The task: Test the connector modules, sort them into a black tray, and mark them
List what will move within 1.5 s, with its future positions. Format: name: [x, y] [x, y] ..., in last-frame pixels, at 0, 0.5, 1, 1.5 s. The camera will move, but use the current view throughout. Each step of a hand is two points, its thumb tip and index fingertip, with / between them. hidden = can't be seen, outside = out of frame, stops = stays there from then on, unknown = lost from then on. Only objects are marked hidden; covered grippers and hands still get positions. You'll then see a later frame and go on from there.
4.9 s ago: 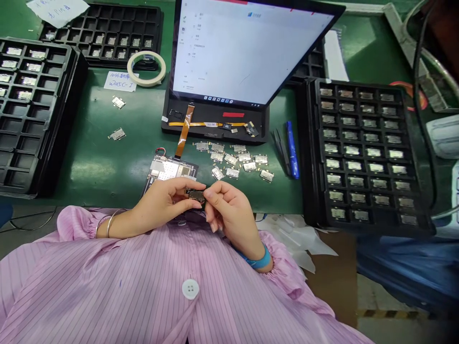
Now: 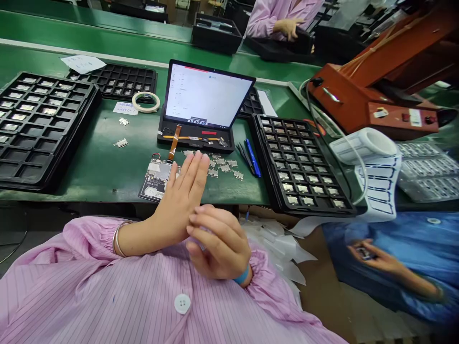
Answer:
left hand: [205, 196]/[209, 157] [206, 198]/[204, 159] [196, 192]/[205, 165] [207, 199]/[220, 170]
right hand: [193, 241]/[187, 231] [200, 238]/[195, 225] [171, 235]/[183, 227] [170, 226]/[181, 214]

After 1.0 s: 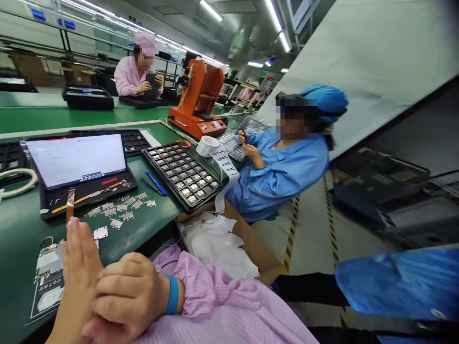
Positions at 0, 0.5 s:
right hand: [79, 335]/[96, 307] [82, 321]/[94, 290]

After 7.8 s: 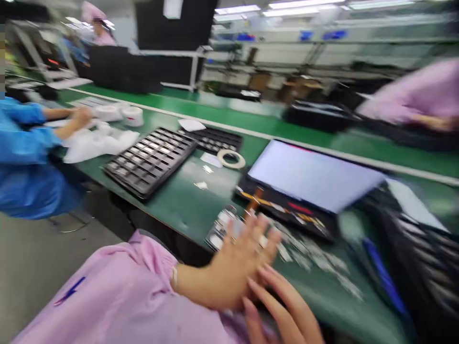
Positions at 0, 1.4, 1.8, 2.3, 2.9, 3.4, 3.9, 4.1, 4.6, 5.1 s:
silver connector module: hidden [270, 240] [271, 248] [272, 260] [278, 270] [275, 263] [267, 238] [271, 241] stops
small black test plug with thin wire: hidden hidden hidden hidden hidden hidden [318, 274] [324, 275] [290, 265] [289, 257]
left hand: [266, 265]/[276, 233] [249, 253]/[257, 241] [254, 253]/[258, 237] [275, 259]/[276, 262] [288, 267]/[285, 271] [284, 265]/[280, 264] [267, 234]/[265, 236] [263, 234]/[272, 243] [199, 186]/[197, 182] [205, 195]/[202, 190]

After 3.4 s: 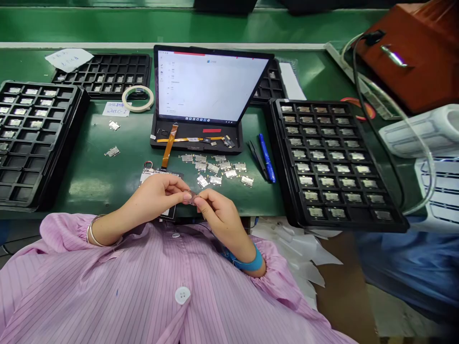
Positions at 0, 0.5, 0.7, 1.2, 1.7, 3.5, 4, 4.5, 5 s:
silver connector module: [189, 198] [180, 178] [191, 173] stops
silver connector module: [112, 152] [112, 152] [112, 152] [112, 152] [112, 160] hidden hidden hidden [175, 203]
small black test plug with thin wire: hidden [219, 187] [222, 186] [203, 190] [201, 184] hidden hidden [219, 198] [191, 204]
left hand: [191, 198]/[191, 197] [176, 176]/[176, 178] [182, 172]/[191, 176] [105, 157]/[104, 151] [121, 161]/[116, 157] unknown
right hand: [195, 198]/[199, 210] [223, 188]/[222, 199] [225, 186]/[221, 195] [204, 191]/[201, 191] [205, 187]/[201, 184] [217, 191]/[208, 189] unknown

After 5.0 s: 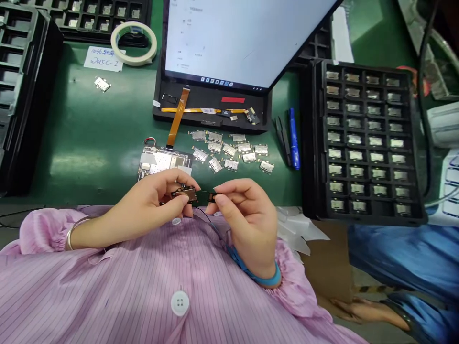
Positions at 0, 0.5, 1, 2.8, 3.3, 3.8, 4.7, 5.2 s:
silver connector module: [185, 194] [184, 197] [185, 197] [184, 188] hidden hidden [197, 159] [196, 161]
small black test plug with thin wire: [206, 196] [202, 196] [205, 197] [196, 186] hidden hidden [204, 162] [204, 163]
left hand: [190, 198]/[199, 191] [188, 208]/[201, 189] [194, 206]/[206, 190] [193, 186]/[195, 181] unknown
right hand: [217, 193]/[219, 192] [212, 194]/[214, 191] [214, 195]/[215, 193] [206, 194]/[210, 189] unknown

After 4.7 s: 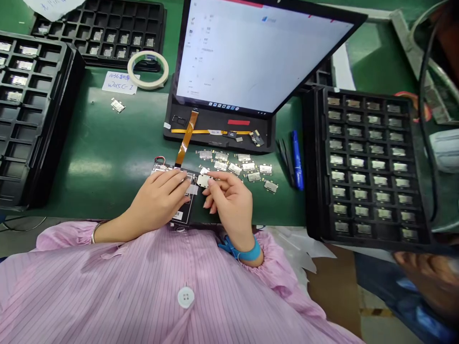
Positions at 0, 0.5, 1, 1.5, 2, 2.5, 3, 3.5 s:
silver connector module: [204, 180] [203, 181] [204, 175] [202, 170] [207, 174] stops
left hand: [186, 194]/[191, 183] [184, 195]/[194, 184] [202, 182]/[202, 183] [203, 184]/[203, 181] [190, 197]/[189, 173] [185, 199]/[187, 178] stops
right hand: [209, 180]/[207, 176] [207, 180]/[206, 176] [209, 182]/[211, 177] [208, 181]/[209, 178] [217, 188]/[211, 181] [208, 196]/[194, 184] [210, 194]/[195, 183] [209, 193]/[195, 183]

